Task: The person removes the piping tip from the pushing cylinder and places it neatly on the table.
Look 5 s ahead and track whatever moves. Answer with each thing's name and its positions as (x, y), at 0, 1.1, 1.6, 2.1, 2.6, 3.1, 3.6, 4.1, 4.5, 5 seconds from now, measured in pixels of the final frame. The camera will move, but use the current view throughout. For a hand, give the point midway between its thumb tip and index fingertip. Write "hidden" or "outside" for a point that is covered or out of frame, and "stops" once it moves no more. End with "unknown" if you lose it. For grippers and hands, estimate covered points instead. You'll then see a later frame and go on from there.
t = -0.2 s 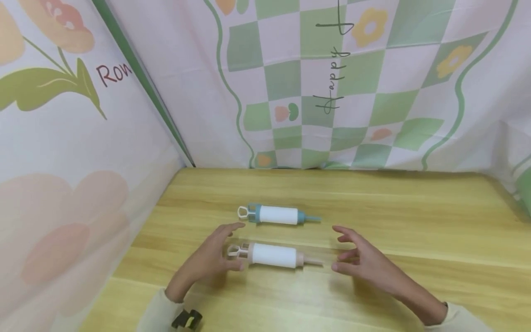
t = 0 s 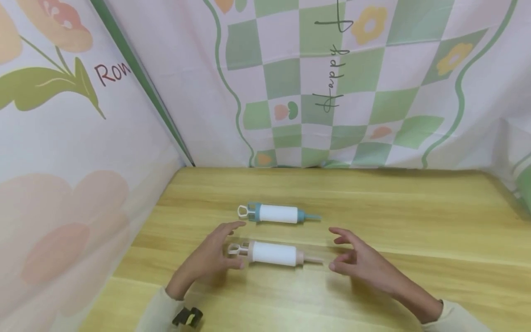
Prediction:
white piping cylinder with pink handle: (274, 254) (274, 254) (274, 254) (274, 254) (274, 254) (274, 257) (274, 257) (278, 254) (283, 252) (291, 251)
pink screw collar: (300, 257) (300, 257) (300, 257) (300, 257) (300, 257) (300, 260) (301, 260) (306, 256) (313, 253) (322, 253)
long pink piping tip: (314, 260) (314, 260) (314, 260) (314, 260) (314, 260) (313, 262) (314, 262) (321, 257) (329, 254) (338, 256)
left hand: (256, 244) (261, 247) (261, 249) (263, 251) (264, 252) (265, 255) (266, 256) (269, 254) (273, 251) (279, 248)
right hand: (342, 245) (325, 250) (322, 251) (318, 253) (316, 254) (311, 259) (311, 261) (316, 255) (323, 252) (331, 251)

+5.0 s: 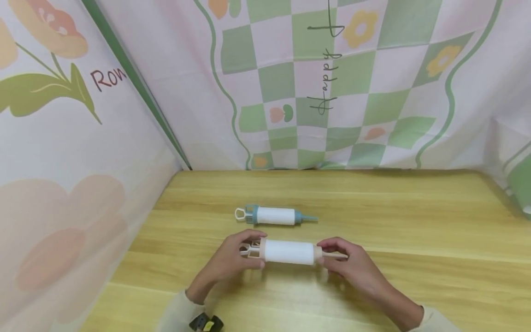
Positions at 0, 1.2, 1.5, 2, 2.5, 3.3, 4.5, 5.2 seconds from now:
white piping cylinder with pink handle: (289, 252) (309, 254) (308, 254) (311, 253) (316, 247) (318, 245) (314, 247) (312, 246)
pink screw collar: (319, 254) (340, 252) (340, 252) (343, 252) (348, 248) (351, 247) (346, 248) (345, 247)
long pink piping tip: (334, 255) (355, 251) (356, 251) (359, 251) (364, 248) stops
left hand: (277, 249) (294, 256) (295, 256) (299, 254) (302, 246) (304, 244) (300, 244) (299, 245)
right hand: (328, 252) (350, 251) (350, 249) (354, 249) (358, 246) (361, 245) (356, 246) (359, 242)

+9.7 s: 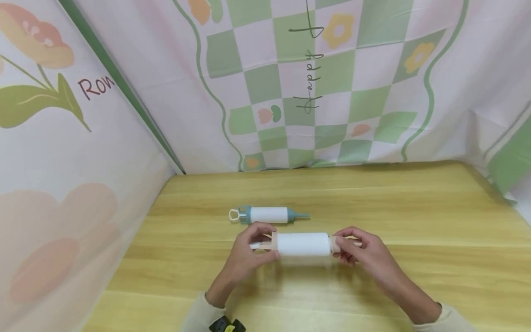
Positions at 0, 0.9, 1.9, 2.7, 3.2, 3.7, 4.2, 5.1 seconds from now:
white piping cylinder with pink handle: (303, 243) (300, 243) (301, 243) (294, 243) (295, 243) (288, 244) (276, 246) (273, 244)
left hand: (288, 243) (286, 242) (286, 243) (284, 243) (281, 243) (271, 244) (261, 244) (259, 247)

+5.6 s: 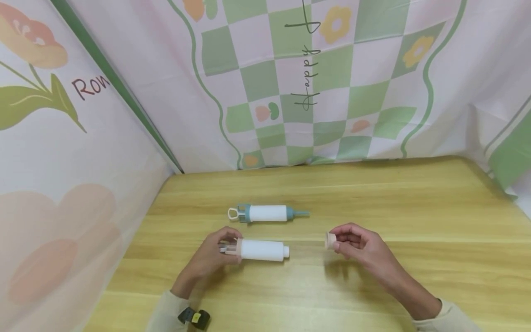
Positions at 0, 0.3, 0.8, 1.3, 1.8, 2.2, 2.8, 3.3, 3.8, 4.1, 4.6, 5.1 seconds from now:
white piping cylinder with pink handle: (262, 250) (260, 251) (258, 252) (254, 259) stops
long pink piping tip: (349, 243) (349, 242) (353, 242) (357, 243) (357, 244) (361, 244) (356, 243) (354, 242) (353, 241) stops
left hand: (253, 249) (251, 250) (250, 252) (251, 245) (259, 235) (277, 232) (295, 230) (314, 236) (327, 238) (334, 240) (345, 240) (342, 242)
right hand: (343, 239) (343, 238) (346, 237) (351, 239) (352, 239) (354, 240) (349, 238) stops

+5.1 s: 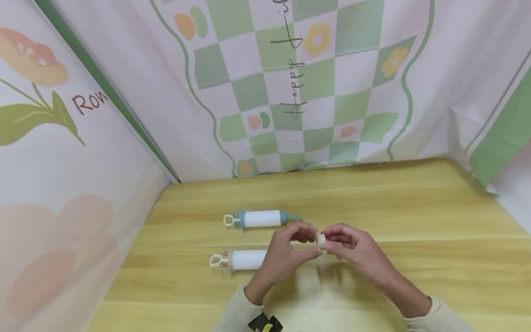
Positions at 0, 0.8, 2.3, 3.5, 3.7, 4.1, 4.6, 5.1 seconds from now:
long pink piping tip: (338, 243) (331, 241) (310, 239) (305, 237) (305, 237) (306, 237) (307, 237) (312, 237)

